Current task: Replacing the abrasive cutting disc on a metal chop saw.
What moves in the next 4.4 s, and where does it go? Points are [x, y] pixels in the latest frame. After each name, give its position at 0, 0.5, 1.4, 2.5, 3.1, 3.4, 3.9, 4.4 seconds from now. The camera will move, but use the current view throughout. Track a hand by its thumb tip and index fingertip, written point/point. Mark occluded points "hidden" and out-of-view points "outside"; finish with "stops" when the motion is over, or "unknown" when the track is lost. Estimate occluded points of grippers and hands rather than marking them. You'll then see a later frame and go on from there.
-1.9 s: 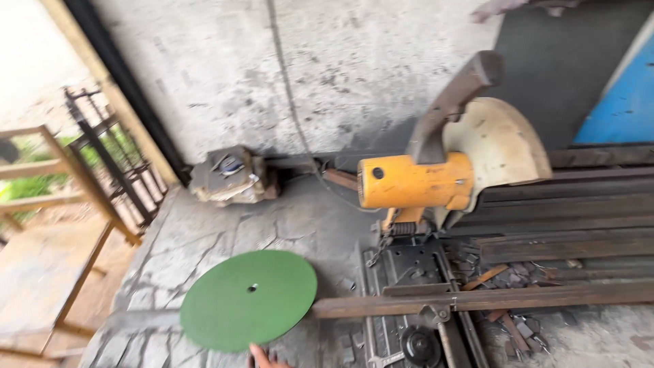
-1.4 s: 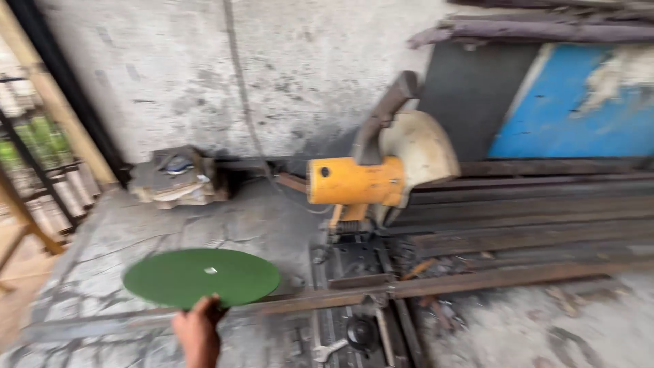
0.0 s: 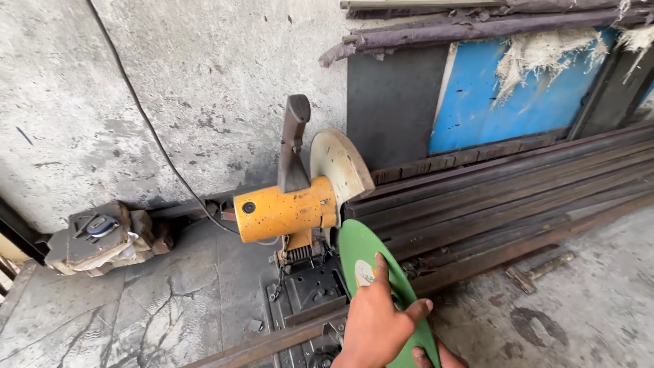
green abrasive cutting disc: [383, 291] [374, 284] [339, 229] [334, 213] [361, 255] [463, 346] outside outside
left hand: [428, 306]/[369, 259] [415, 290]/[368, 247] [272, 182]/[259, 186] [274, 183]/[260, 187] [273, 181]/[260, 185] [275, 180]/[262, 182] [279, 180]/[260, 181] [281, 182]/[265, 182]
right hand: [421, 345]/[423, 319] [411, 333]/[416, 308] [365, 234]/[371, 218] [375, 207]/[395, 182] [390, 286]/[388, 279] unknown

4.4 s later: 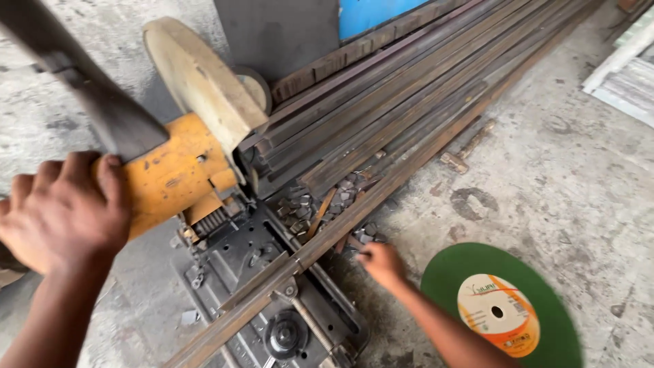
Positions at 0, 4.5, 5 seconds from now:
wooden-handled hammer: [467, 149] hidden [349, 237]
rusty flat metal strip: [355, 243] [315, 280] [315, 280]
left hand: [106, 159]/[84, 164] [105, 124]/[85, 166] [104, 121]/[79, 167]

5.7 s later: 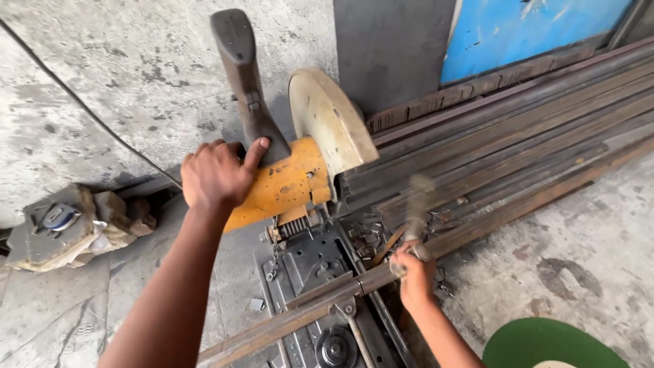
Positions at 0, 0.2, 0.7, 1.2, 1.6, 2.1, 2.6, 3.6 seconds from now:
wooden-handled hammer: [415, 227] [363, 241] [396, 221] [384, 211] [499, 149] [454, 98] [461, 188] [380, 166]
right hand: [394, 258]/[400, 252] [375, 286]/[375, 279] [395, 251]/[400, 244] [376, 240]/[382, 236] [480, 168]/[486, 160] [424, 163]/[427, 151] [463, 251]/[472, 240] [399, 184]/[400, 177]

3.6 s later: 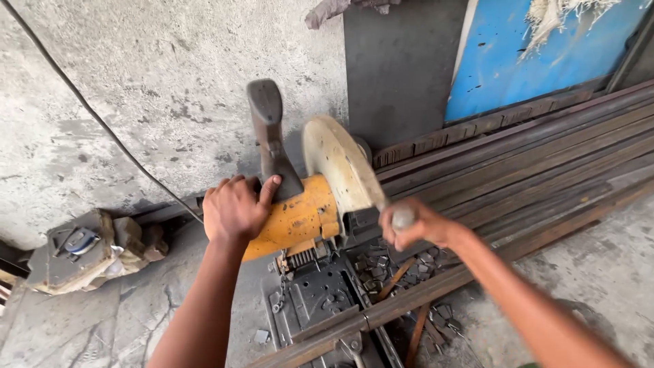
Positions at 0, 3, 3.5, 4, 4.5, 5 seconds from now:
green abrasive cutting disc: outside outside [471, 333] [398, 286] [376, 252] [367, 242]
wooden-handled hammer: [386, 202] [455, 217] stops

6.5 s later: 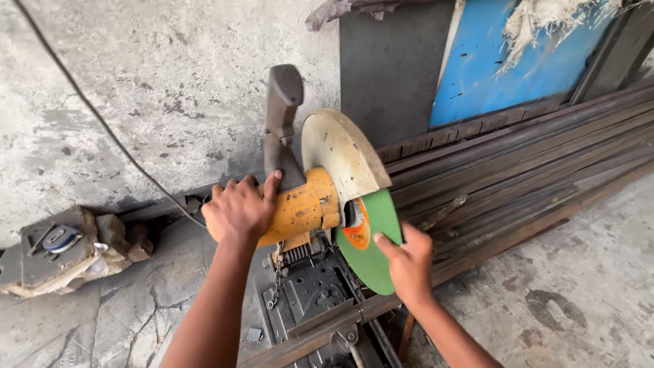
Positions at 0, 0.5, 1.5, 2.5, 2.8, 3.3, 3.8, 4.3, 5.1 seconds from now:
green abrasive cutting disc: [369, 237] [394, 226] [403, 215] [400, 215] [391, 216] [388, 228] stops
round metal clamping flange: [335, 363] [335, 363] [335, 363] [335, 363] [335, 363] [335, 363] [341, 366] [348, 362] [364, 224]
left hand: [276, 173]/[251, 185] [281, 173]/[256, 186] [260, 178]/[240, 182] [267, 173]/[247, 179] [278, 171]/[256, 176] [280, 165]/[252, 182] [283, 162]/[253, 180] [280, 162]/[255, 186] [260, 187]/[247, 180]
right hand: [377, 233]/[374, 225] [387, 262]/[386, 217] [391, 262]/[389, 237] [384, 265]/[383, 237] [380, 264]/[379, 241] [388, 339]/[390, 319] outside/[321, 364] [370, 356]/[358, 354] [395, 228]/[390, 212]

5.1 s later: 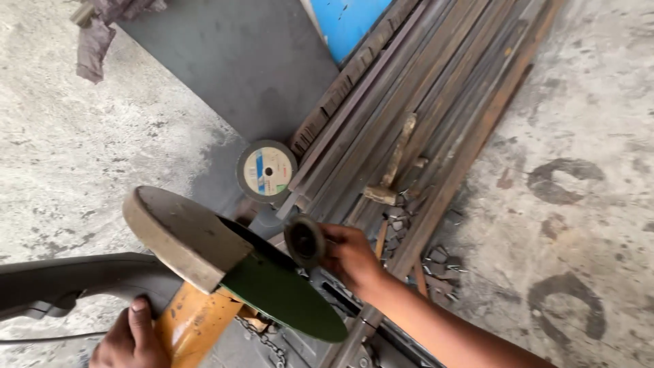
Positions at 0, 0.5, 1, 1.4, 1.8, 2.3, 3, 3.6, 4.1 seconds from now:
round metal clamping flange: [305, 241] [271, 252] [270, 253] [274, 251] [273, 256] [276, 253] [277, 251] [275, 249] [270, 255]
left hand: [144, 308]/[137, 300] [139, 295]/[147, 303] [141, 293]/[147, 302] [146, 293]/[152, 301] [151, 293]/[159, 303] [148, 292]/[156, 304] [147, 287]/[153, 297] [145, 289]/[151, 300] [140, 290]/[146, 303]
right hand: [319, 245]/[308, 229] [269, 245]/[258, 237] [272, 249]/[262, 243] [267, 246]/[258, 236] [264, 252]/[266, 245] [267, 238]/[268, 247] [264, 231]/[278, 240] [265, 224]/[281, 245] [254, 231]/[267, 241]

